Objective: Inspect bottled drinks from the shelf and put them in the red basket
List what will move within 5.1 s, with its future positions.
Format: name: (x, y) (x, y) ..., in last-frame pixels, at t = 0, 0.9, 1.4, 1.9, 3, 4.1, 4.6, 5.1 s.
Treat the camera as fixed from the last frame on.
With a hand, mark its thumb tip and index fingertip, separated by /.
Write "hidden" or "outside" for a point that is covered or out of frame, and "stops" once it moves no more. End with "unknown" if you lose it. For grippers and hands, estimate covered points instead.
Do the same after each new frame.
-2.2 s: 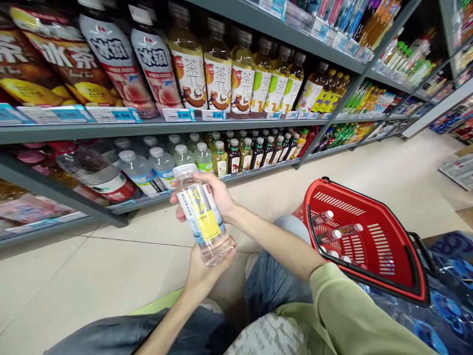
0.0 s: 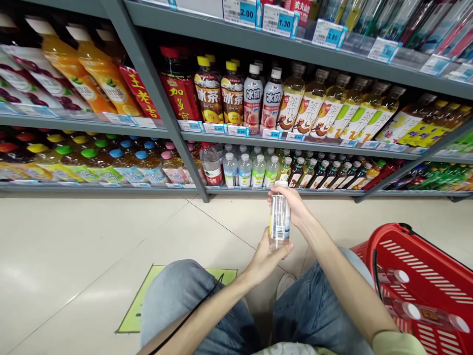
left hand: (295, 244)/(283, 237) (290, 243)/(280, 233) (288, 239)/(286, 232) (269, 228)/(283, 237) (269, 237)/(276, 240) (266, 237)/(274, 239) (277, 244)/(287, 254) (268, 233)/(280, 238)
right hand: (270, 188)/(271, 190) (274, 186)/(275, 188) (286, 177)/(283, 172) (277, 184)/(279, 181) (279, 178)/(278, 183) (277, 186)/(280, 186) (274, 191)/(268, 183) (275, 186)/(275, 181)

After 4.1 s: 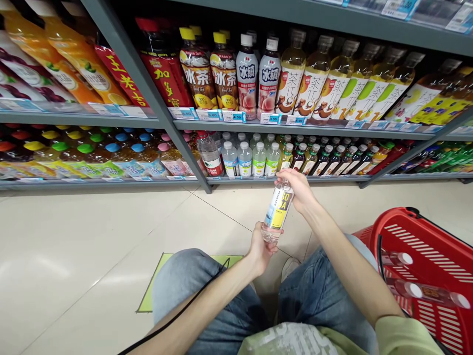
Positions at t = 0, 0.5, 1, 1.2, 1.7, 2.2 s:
left hand: (267, 226)/(275, 227) (279, 232)/(288, 241) (269, 221)/(281, 226) (267, 222)/(278, 226) (272, 230)/(282, 235) (261, 217)/(270, 220)
right hand: (276, 174)/(280, 173) (273, 179)/(266, 170) (274, 173)/(274, 168) (273, 174)/(273, 170) (274, 175)/(269, 168) (277, 175)/(288, 165)

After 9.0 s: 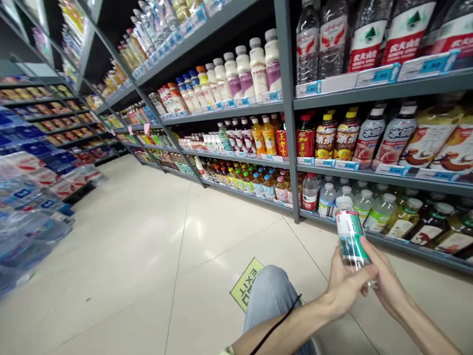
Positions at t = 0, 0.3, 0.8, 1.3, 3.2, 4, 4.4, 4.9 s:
clear soda water bottle with green and red label: (353, 240) (368, 247) (377, 248) (379, 250) (387, 242) (384, 250) (385, 254) (389, 258)
left hand: (383, 273)/(358, 250) (362, 254)/(366, 253) (364, 257)/(367, 245) (366, 261)/(365, 245) (390, 278)/(369, 246) (393, 290)/(374, 252) (397, 295)/(375, 255) (412, 304)/(396, 288)
right hand: (356, 242)/(346, 239) (376, 240)/(351, 242) (398, 235)/(363, 237) (398, 236)/(369, 238) (417, 227)/(392, 228) (406, 223)/(378, 226) (402, 222)/(385, 229) (407, 224)/(379, 230)

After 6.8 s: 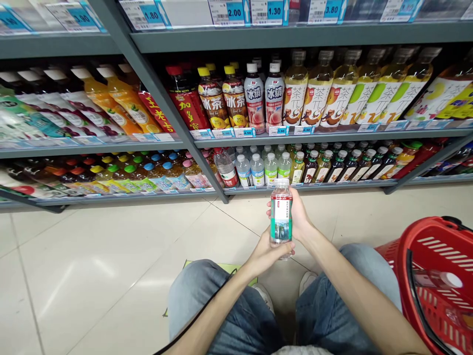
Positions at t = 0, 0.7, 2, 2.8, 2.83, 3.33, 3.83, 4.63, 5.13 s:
clear soda water bottle with green and red label: (281, 217) (283, 217) (284, 217) (285, 225) (285, 225) (286, 225) (290, 227) stops
left hand: (297, 243)/(288, 236) (290, 236)/(287, 227) (292, 237)/(288, 227) (301, 249)/(293, 240) (301, 249)/(293, 239) (299, 247)/(290, 232) (305, 261)/(297, 238) (303, 258)/(295, 239) (302, 258)/(295, 239)

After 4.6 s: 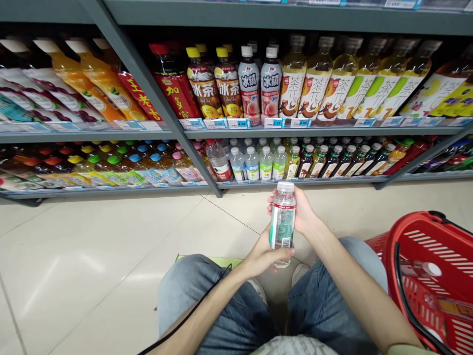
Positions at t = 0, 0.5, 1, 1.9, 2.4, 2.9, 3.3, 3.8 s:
clear soda water bottle with green and red label: (282, 224) (282, 224) (281, 224) (284, 227) (282, 225) (287, 218) (289, 200) (292, 210)
left hand: (296, 252)/(288, 234) (295, 252)/(288, 233) (294, 252)/(290, 237) (286, 270)/(297, 243) (284, 260)/(291, 247) (282, 242)/(284, 222) (281, 230)/(266, 208) (282, 234)/(285, 219)
right hand: (283, 187)/(276, 192) (283, 187)/(277, 192) (283, 187)/(276, 191) (282, 192)/(274, 184) (287, 188)/(277, 178) (295, 179)/(289, 170) (312, 166)/(316, 162) (303, 172)/(299, 163)

